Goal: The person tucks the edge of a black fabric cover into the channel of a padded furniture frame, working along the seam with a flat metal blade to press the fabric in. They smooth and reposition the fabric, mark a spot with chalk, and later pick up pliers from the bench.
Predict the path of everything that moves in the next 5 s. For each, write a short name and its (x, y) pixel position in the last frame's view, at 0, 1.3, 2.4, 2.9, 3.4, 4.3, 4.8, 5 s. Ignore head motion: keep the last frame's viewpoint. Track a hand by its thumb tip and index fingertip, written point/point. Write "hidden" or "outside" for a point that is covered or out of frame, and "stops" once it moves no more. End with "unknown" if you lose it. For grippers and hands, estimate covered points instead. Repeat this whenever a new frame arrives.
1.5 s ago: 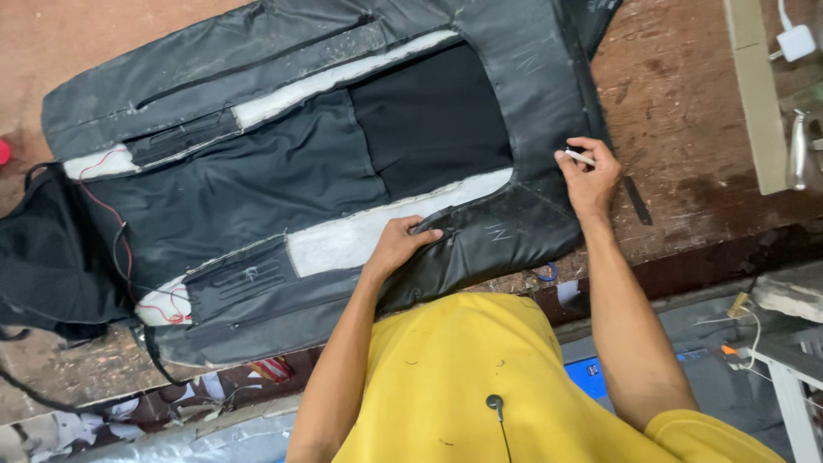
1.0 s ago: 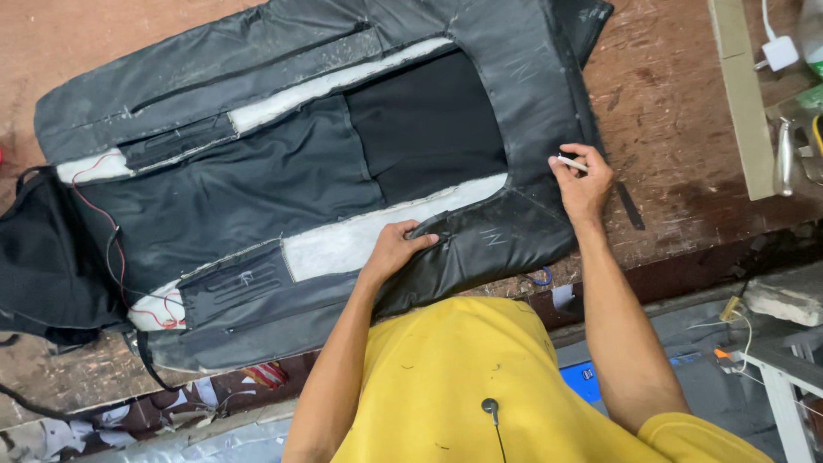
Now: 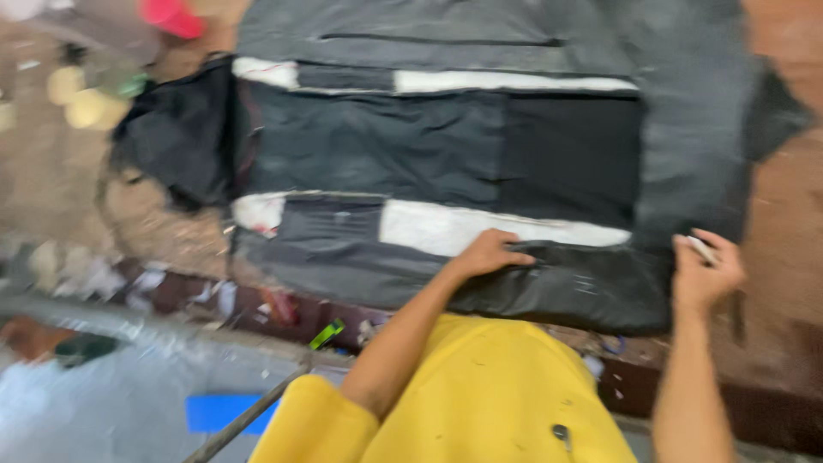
black leather seat cover: (457, 152) (444, 156) (439, 149) (444, 148) (453, 146) (421, 151) stops
white chalk stick: (701, 250) (704, 253) (706, 250) (707, 250) (716, 248) (733, 138) (776, 145) (758, 145)
right hand: (682, 236)/(698, 229) (685, 239)/(699, 233) (689, 239)/(701, 232) (689, 237)/(703, 231) (698, 232)/(720, 227) (701, 163)/(733, 136) (731, 159)/(746, 141) (715, 156)/(731, 137)

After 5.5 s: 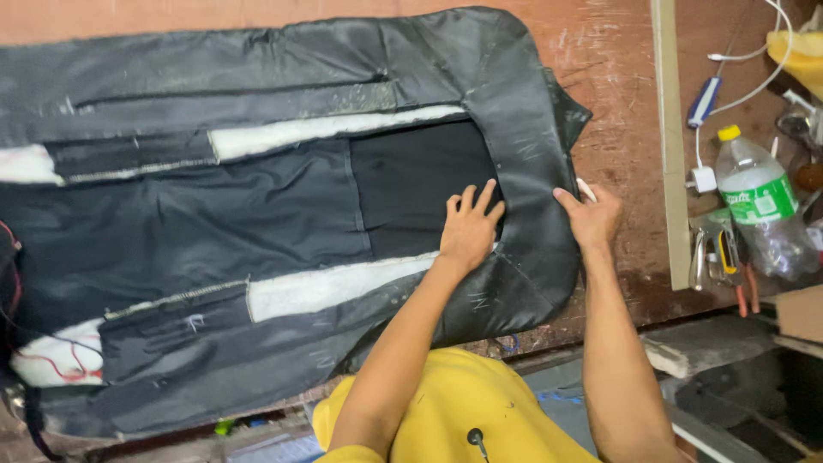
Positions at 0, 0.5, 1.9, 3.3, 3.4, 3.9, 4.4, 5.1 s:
black leather seat cover: (270, 216) (285, 206) (243, 212) (228, 222) stops
white chalk stick: (586, 190) (355, 125) (549, 279) stops
left hand: (491, 227)/(499, 202) (393, 139)/(395, 117) (285, 236)/(300, 217) (283, 253)/(287, 228) stops
right hand: (552, 186)/(572, 182) (381, 260)/(381, 247) (536, 278)/(549, 275) stops

